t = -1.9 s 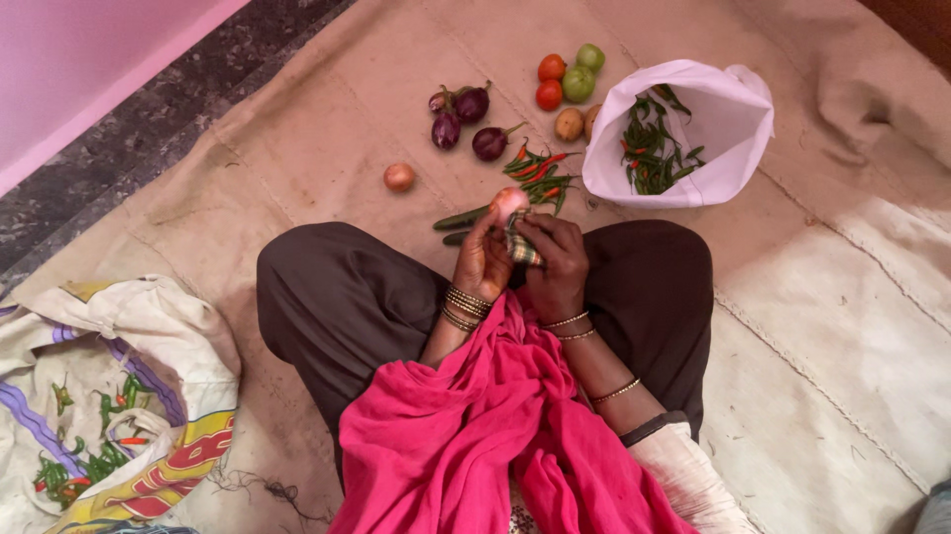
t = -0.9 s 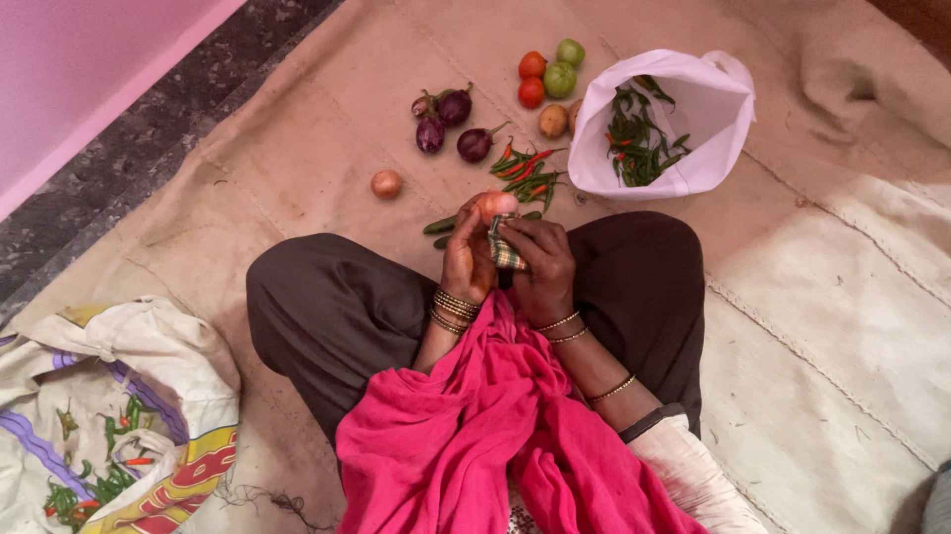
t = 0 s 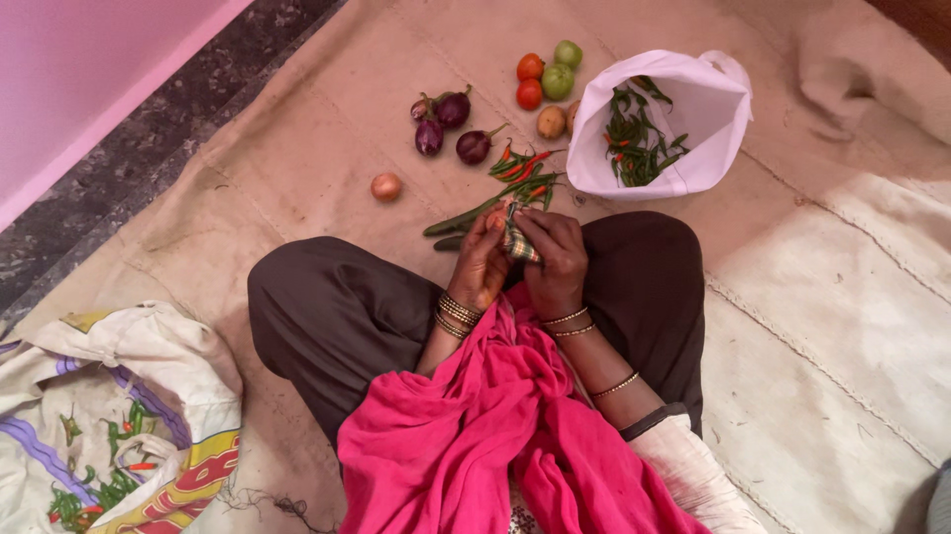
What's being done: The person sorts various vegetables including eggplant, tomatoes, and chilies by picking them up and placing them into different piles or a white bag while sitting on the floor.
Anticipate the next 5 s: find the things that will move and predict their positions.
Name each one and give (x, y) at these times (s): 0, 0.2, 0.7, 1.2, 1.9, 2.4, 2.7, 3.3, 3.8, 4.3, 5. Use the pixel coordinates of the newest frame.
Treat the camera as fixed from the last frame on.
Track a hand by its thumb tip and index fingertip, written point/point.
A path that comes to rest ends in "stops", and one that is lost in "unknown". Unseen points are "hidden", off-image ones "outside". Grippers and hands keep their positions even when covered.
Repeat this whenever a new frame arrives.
pinkish onion: (498, 217) (498, 211) (502, 208) (504, 211) (508, 212) (507, 210) (499, 212) (504, 216) (509, 214) (506, 216) (433, 206)
checkered cloth: (517, 237) (508, 246) (504, 253) (527, 230) (513, 253) (525, 237) (512, 254) (533, 237) (532, 237) (550, 224) (460, 192)
left hand: (498, 222)/(506, 203) (487, 213)/(502, 201) (478, 206)/(503, 197) (495, 211)/(512, 197) (490, 209)/(508, 192) (493, 212)/(511, 197) (476, 206)/(496, 195) (490, 214)/(515, 197) (517, 227)/(519, 193) (511, 223)/(496, 200) (446, 201)/(410, 191)
right hand: (538, 257)/(519, 214) (530, 261)/(507, 225) (522, 261)/(505, 230) (545, 242)/(533, 204) (526, 257)/(513, 226) (538, 245)/(530, 209) (529, 266)/(512, 230) (546, 251)/(536, 213) (544, 245)/(534, 213) (554, 240)/(547, 209) (455, 200)/(454, 184)

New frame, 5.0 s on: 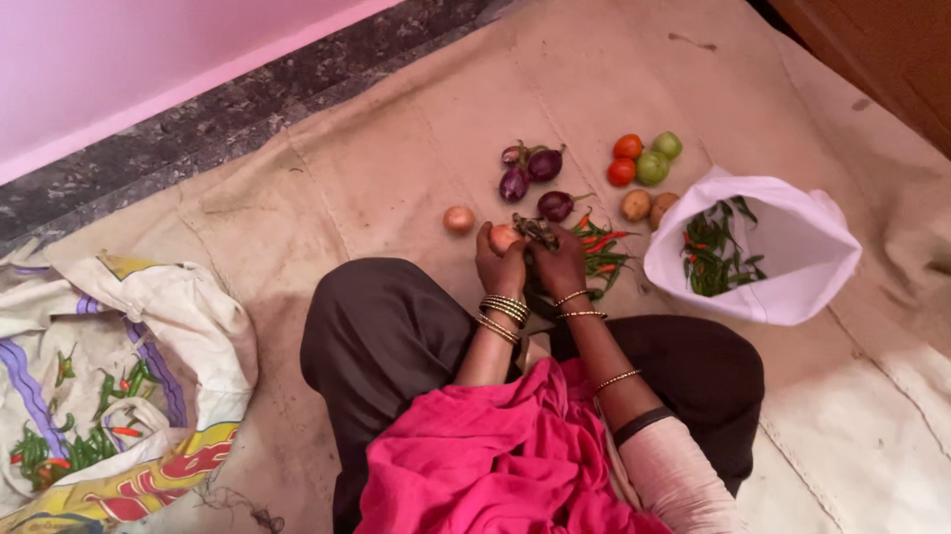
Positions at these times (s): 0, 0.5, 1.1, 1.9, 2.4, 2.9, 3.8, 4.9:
pinkish onion: (504, 237) (477, 186) (483, 187) (492, 190) stops
checkered cloth: (536, 233) (507, 189) (517, 205) (764, 269) (724, 293) (724, 302) (743, 263) (644, 288)
left hand: (520, 237)/(488, 217) (487, 195)/(468, 166) (484, 195)/(450, 169) (699, 254)/(693, 244) (719, 238)/(715, 224) (719, 254)/(721, 234) (731, 249)/(734, 236) (599, 266)/(605, 251)
right hand: (530, 240)/(533, 224) (502, 199)/(506, 183) (519, 203)/(518, 187) (758, 259)/(773, 260) (739, 275)/(752, 271) (764, 263)/(758, 265) (735, 249)/(740, 241) (646, 288)/(651, 268)

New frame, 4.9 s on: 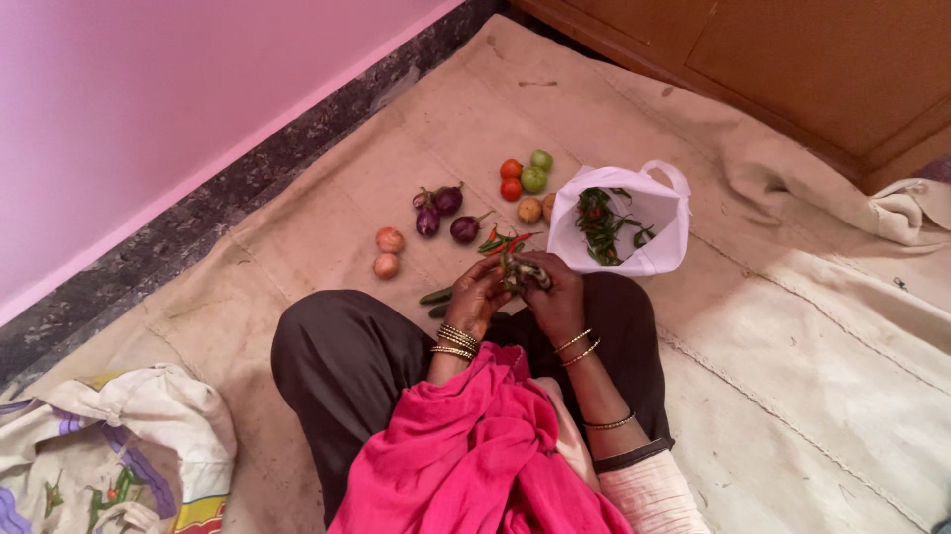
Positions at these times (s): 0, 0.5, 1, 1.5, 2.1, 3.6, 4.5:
checkered cloth: (526, 273) (511, 285) (510, 287) (508, 285) (513, 277) (511, 289) (521, 284)
right hand: (528, 273)/(525, 254) (522, 295)/(505, 268) (522, 293)/(502, 267) (522, 290)/(508, 262) (522, 284)/(511, 257) (519, 295)/(509, 270) (525, 289)/(515, 263)

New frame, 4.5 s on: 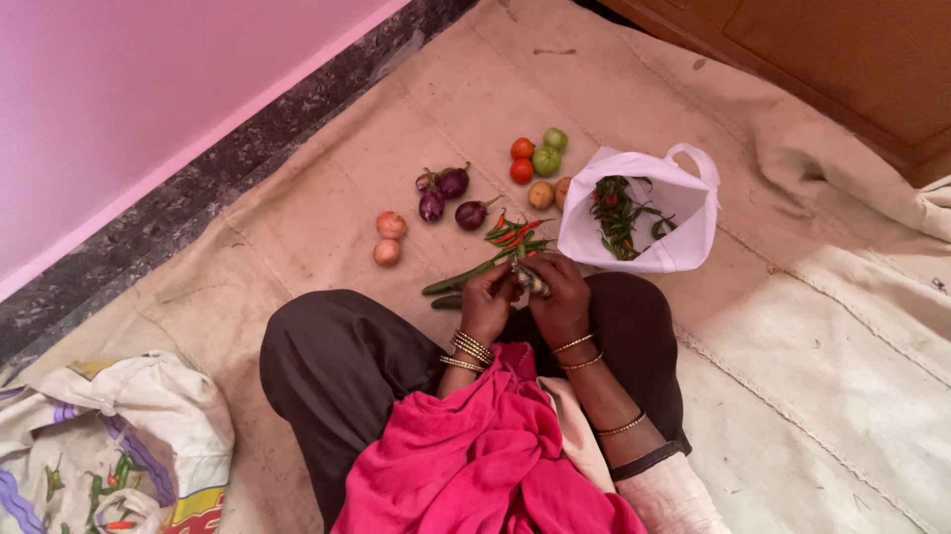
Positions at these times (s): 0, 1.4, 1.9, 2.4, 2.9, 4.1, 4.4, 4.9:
checkered cloth: (528, 282) (523, 281) (517, 290) (526, 281) (557, 265) (514, 284) (518, 281) (533, 267)
right hand: (531, 287)/(521, 260) (533, 284)/(521, 256) (525, 296)/(513, 268) (538, 281)/(532, 253) (549, 249)/(553, 238) (527, 285)/(512, 261) (528, 286)/(512, 260) (536, 270)/(525, 249)

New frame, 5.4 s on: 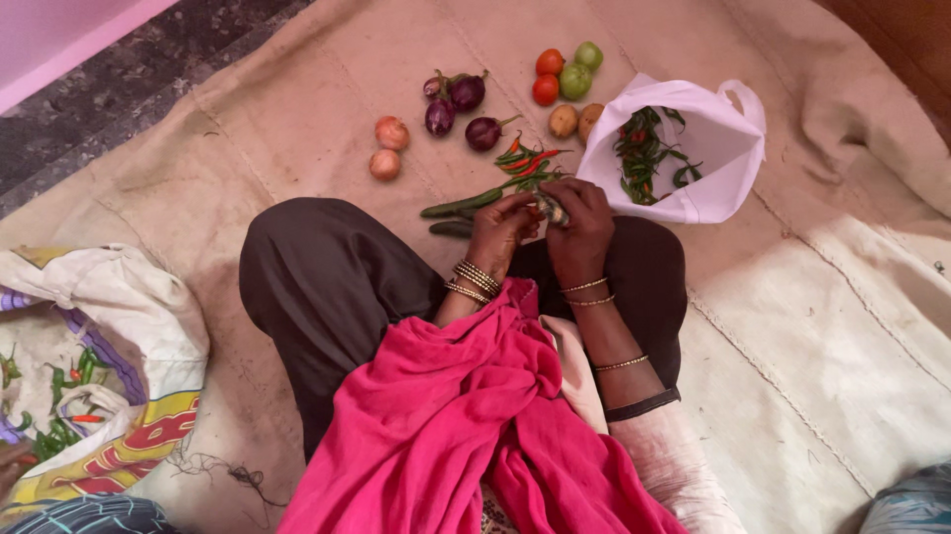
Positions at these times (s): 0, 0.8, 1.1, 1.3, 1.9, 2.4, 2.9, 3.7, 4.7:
left hand: (531, 210)/(536, 194) (529, 209)/(535, 195) (533, 219)/(538, 199) (523, 212)/(529, 193) (521, 204)/(522, 180) (527, 209)/(533, 183) (526, 210)/(532, 188) (520, 212)/(525, 187) (532, 211)/(536, 186)

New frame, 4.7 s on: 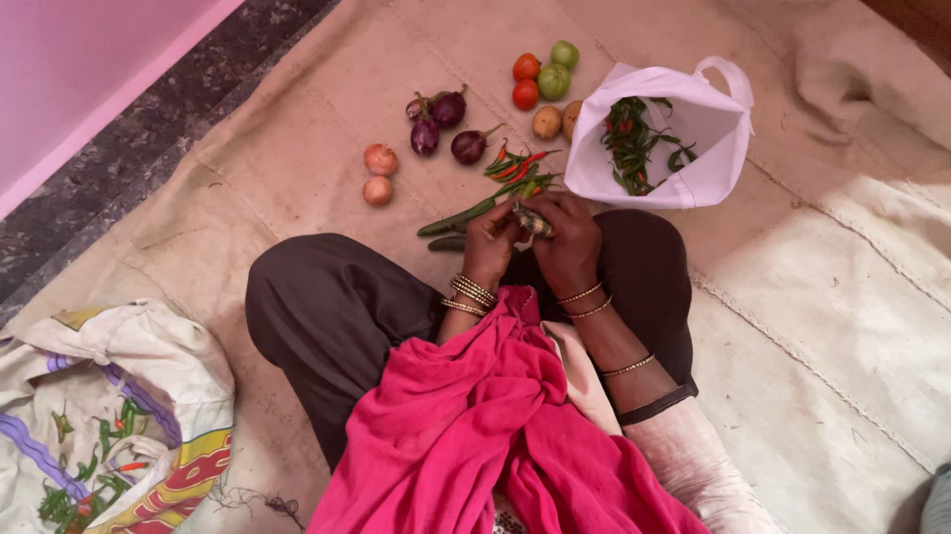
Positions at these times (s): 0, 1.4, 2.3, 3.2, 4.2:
right hand: (535, 227)/(526, 203) (531, 226)/(521, 202) (537, 224)/(529, 199) (550, 219)/(538, 189) (538, 232)/(524, 207)

